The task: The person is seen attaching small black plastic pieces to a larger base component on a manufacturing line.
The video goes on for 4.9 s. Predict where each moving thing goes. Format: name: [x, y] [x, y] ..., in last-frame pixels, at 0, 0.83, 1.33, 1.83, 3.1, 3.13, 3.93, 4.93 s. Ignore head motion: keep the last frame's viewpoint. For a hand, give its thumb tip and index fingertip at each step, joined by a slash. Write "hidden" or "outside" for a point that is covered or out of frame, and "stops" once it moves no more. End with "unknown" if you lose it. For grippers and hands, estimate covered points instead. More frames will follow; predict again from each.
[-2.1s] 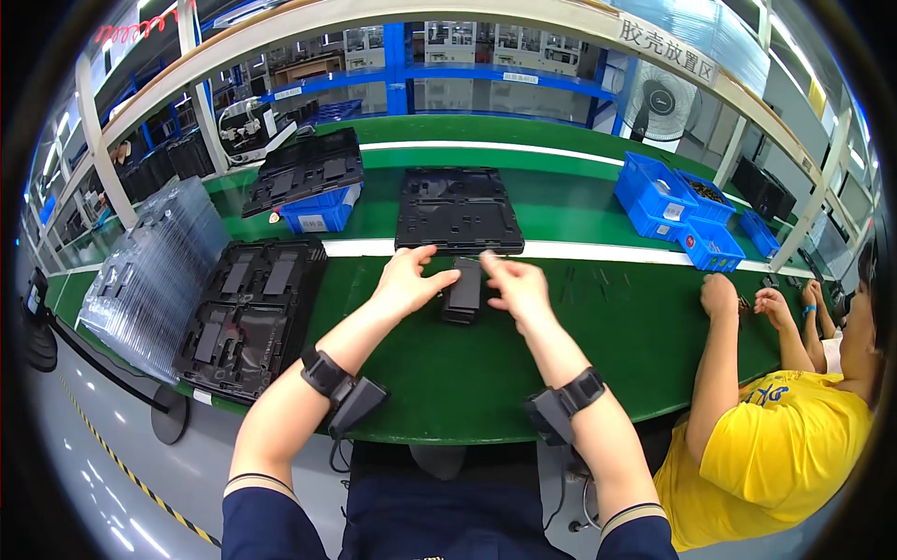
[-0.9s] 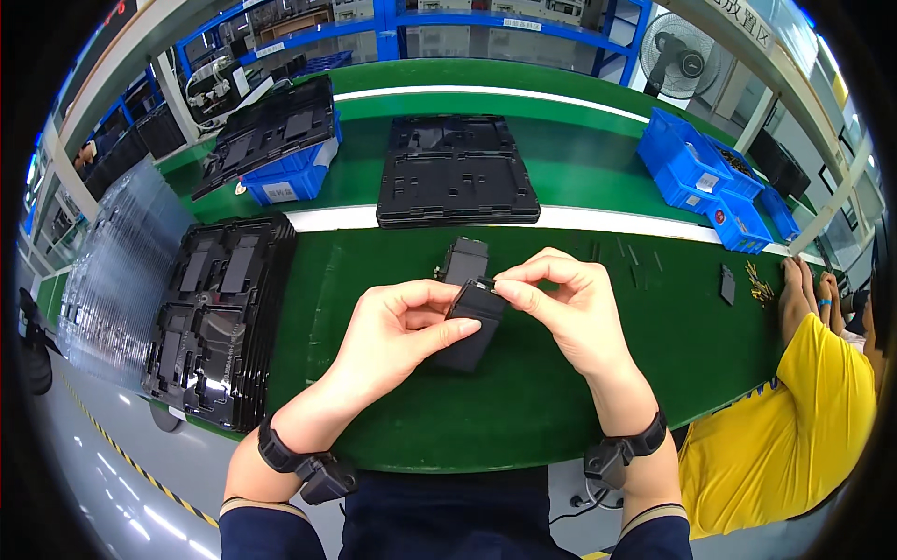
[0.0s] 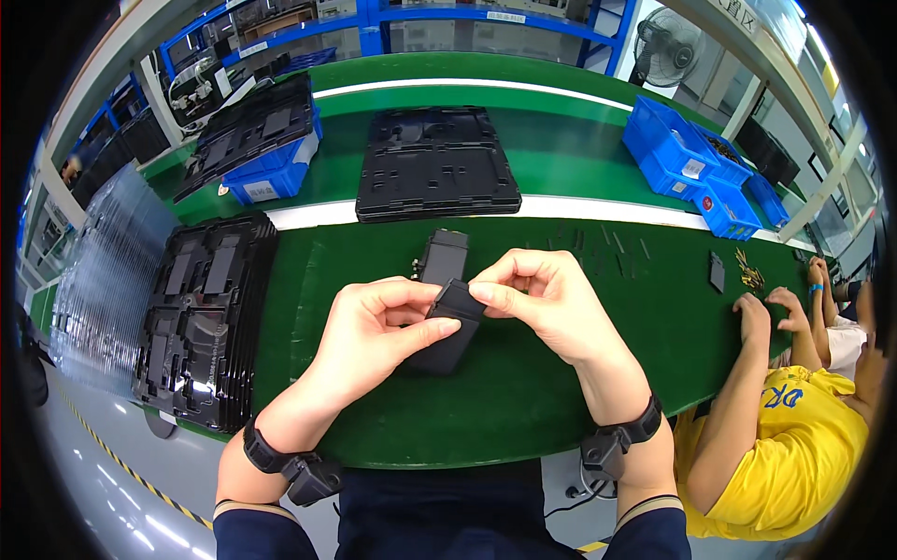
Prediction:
black plastic base component: [447, 326] [441, 326] [434, 322] [430, 319] [439, 306] [439, 308] [443, 315] [439, 333]
small black plastic strip: hidden hidden hidden hidden [491, 277] [491, 277] [458, 275] hidden
left hand: [448, 330]/[453, 300] [445, 317]/[444, 291] [438, 316]/[441, 290] [434, 312]/[434, 291] [437, 306]/[440, 276] [438, 308]/[440, 278] [442, 321]/[444, 290] [445, 325]/[447, 296]
right hand: [478, 289]/[476, 291] [464, 271]/[455, 285] [473, 297]/[455, 269] [491, 259]/[474, 255] [503, 279]/[504, 276] [505, 277]/[505, 274] [476, 275]/[469, 277] [465, 287]/[466, 290]

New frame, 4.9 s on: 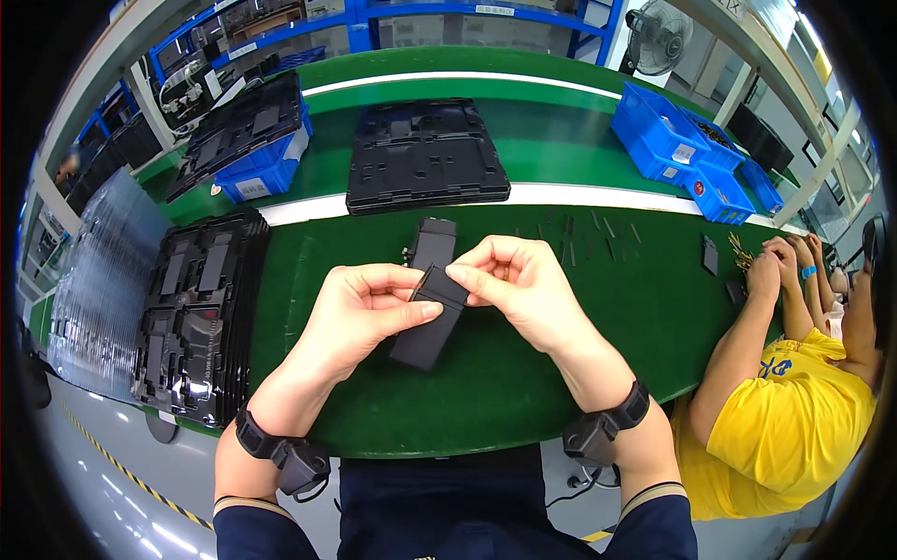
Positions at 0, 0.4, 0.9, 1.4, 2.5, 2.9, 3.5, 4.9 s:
black plastic base component: [429, 319] [426, 316] [422, 318] [422, 332] [436, 268] [438, 283] [447, 315] [188, 344]
left hand: [434, 312]/[436, 283] [429, 309]/[431, 280] [426, 316]/[428, 285] [428, 332]/[436, 295] [420, 300]/[430, 244] [434, 308]/[434, 244] [430, 323]/[436, 296] [191, 359]/[161, 324]
right hand: [453, 273]/[455, 276] [462, 252]/[453, 270] [456, 265]/[448, 279] [455, 310]/[449, 306] [467, 258]/[469, 235] [454, 289]/[454, 262] [451, 312]/[445, 289] [448, 296]/[444, 279]

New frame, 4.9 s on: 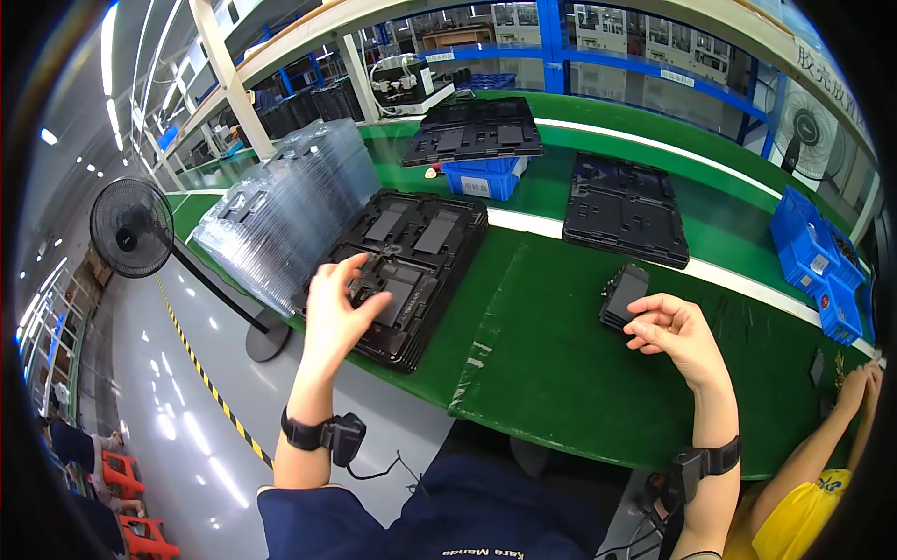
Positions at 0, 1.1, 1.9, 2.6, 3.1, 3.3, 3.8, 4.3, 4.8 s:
black plastic base component: [364, 287] [384, 251] hidden hidden hidden hidden hidden hidden hidden
black tray filled with components: [474, 130] [477, 129] [391, 223] [392, 259] [407, 257] stops
empty black plastic tray: [624, 207] [624, 207] [624, 207] [624, 207] [624, 207] [624, 207] [624, 207] [626, 203] [623, 149]
left hand: [381, 298]/[364, 258] [408, 148]/[427, 155] [282, 238]/[299, 227] [293, 269]/[305, 264] [298, 283]/[296, 281] [301, 284]/[295, 277] [362, 221]/[365, 200] [589, 193]/[590, 207] [566, 155]/[563, 144]
right hand: [636, 325]/[633, 313] [625, 343]/[620, 326] [622, 342]/[617, 330] [620, 345]/[616, 332] [619, 347]/[614, 333] [623, 347]/[617, 333] [714, 250]/[714, 238] [679, 235]/[686, 235] [712, 226]/[703, 212]

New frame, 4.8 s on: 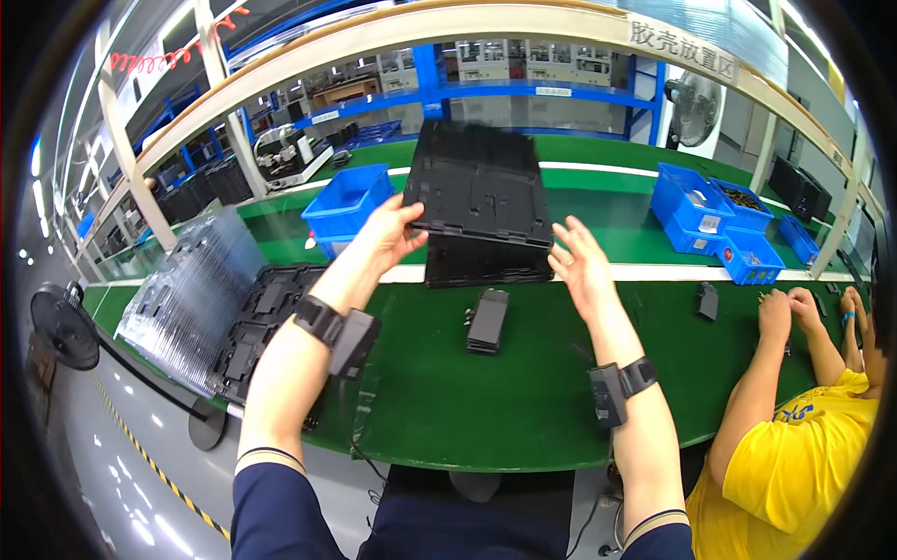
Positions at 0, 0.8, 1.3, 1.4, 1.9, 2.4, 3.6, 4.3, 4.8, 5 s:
empty black plastic tray: [478, 183] [283, 328] stops
left hand: [419, 205]/[417, 194] [203, 358]/[211, 340] [282, 390]/[260, 349] [278, 379]/[255, 339] [491, 313]/[470, 286] [499, 311]/[489, 285] [483, 335]/[490, 316] [487, 338]/[497, 320] [485, 334]/[494, 315] [472, 317]/[480, 299]
right hand: [573, 231]/[568, 220] [523, 257]/[506, 270] [522, 258]/[511, 274] [522, 255]/[510, 270] [506, 300]/[526, 309] [500, 316]/[511, 293] [515, 303]/[507, 302] [513, 310]/[506, 306] [514, 303]/[506, 303] [565, 273]/[562, 274]

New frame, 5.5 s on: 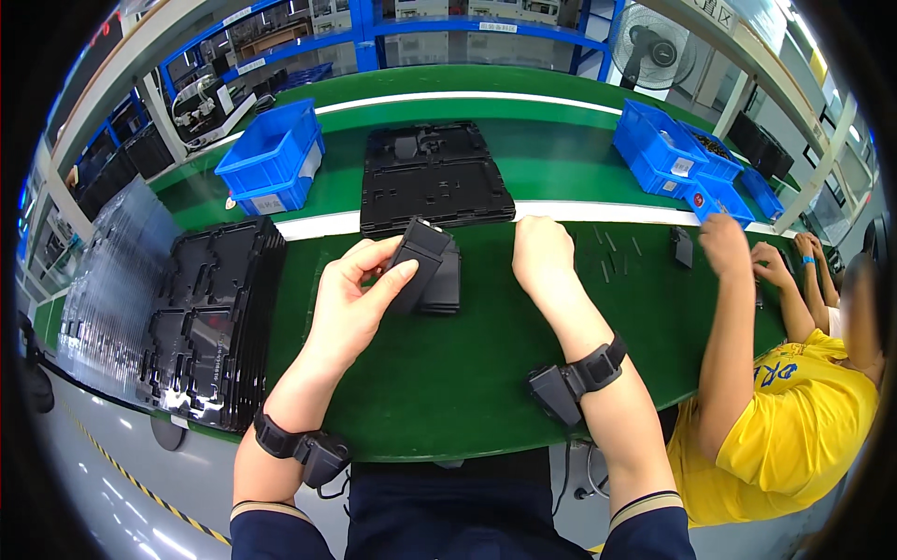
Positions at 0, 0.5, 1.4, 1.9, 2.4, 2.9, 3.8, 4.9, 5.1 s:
black plastic base component: [413, 265] [421, 272] [430, 294] [430, 297] [412, 292] [421, 306] [432, 285] [431, 278] [444, 288]
small black plastic strip: hidden [479, 225] [457, 251] hidden hidden hidden hidden hidden hidden
left hand: [416, 268]/[418, 241] [424, 280]/[427, 251] [435, 292]/[441, 266] [432, 295]/[437, 271] [421, 290]/[430, 265] [428, 307]/[433, 286] [439, 310]/[439, 252] [431, 287]/[431, 265] [439, 295]/[438, 272]
right hand: [529, 252]/[528, 246] [488, 232]/[484, 221] [464, 244]/[460, 255] [456, 257]/[451, 259] [468, 253]/[446, 246] [449, 280]/[444, 276] [454, 275]/[456, 254] [451, 255]/[445, 256] [457, 271]/[454, 269]

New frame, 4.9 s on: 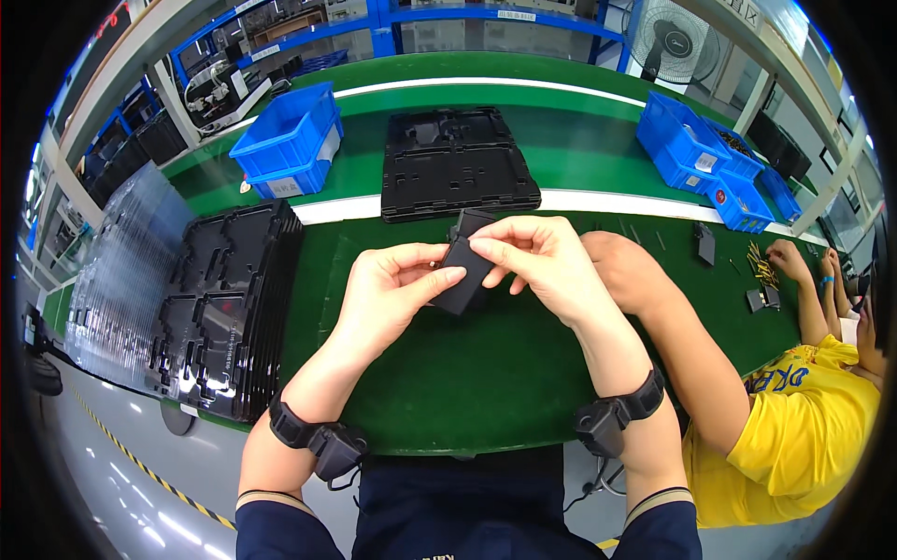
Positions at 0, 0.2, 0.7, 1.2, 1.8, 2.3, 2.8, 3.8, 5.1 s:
black plastic base component: [464, 266] [477, 276] [465, 265] [408, 244] [202, 252] [198, 263] stops
black plastic base component: [463, 242] [463, 242] [463, 242] [463, 242] [463, 242] [463, 242] [469, 263] [470, 262] [484, 289]
small black plastic strip: hidden hidden hidden hidden hidden hidden hidden [487, 214] [488, 246]
left hand: [458, 275]/[458, 252] [466, 284]/[465, 260] [456, 272]/[458, 250] [408, 254]/[402, 227] [206, 249]/[199, 237] [375, 240]/[360, 208] [470, 263]/[442, 220] [465, 268]/[464, 233] [465, 289]/[471, 258]
right hand: [480, 242]/[473, 243] [487, 260]/[483, 258] [496, 272]/[472, 235] [543, 205]/[527, 183] [543, 199]/[536, 198] [566, 255]/[546, 238] [544, 230]/[541, 221] [509, 218]/[502, 217] [496, 245]/[490, 247]

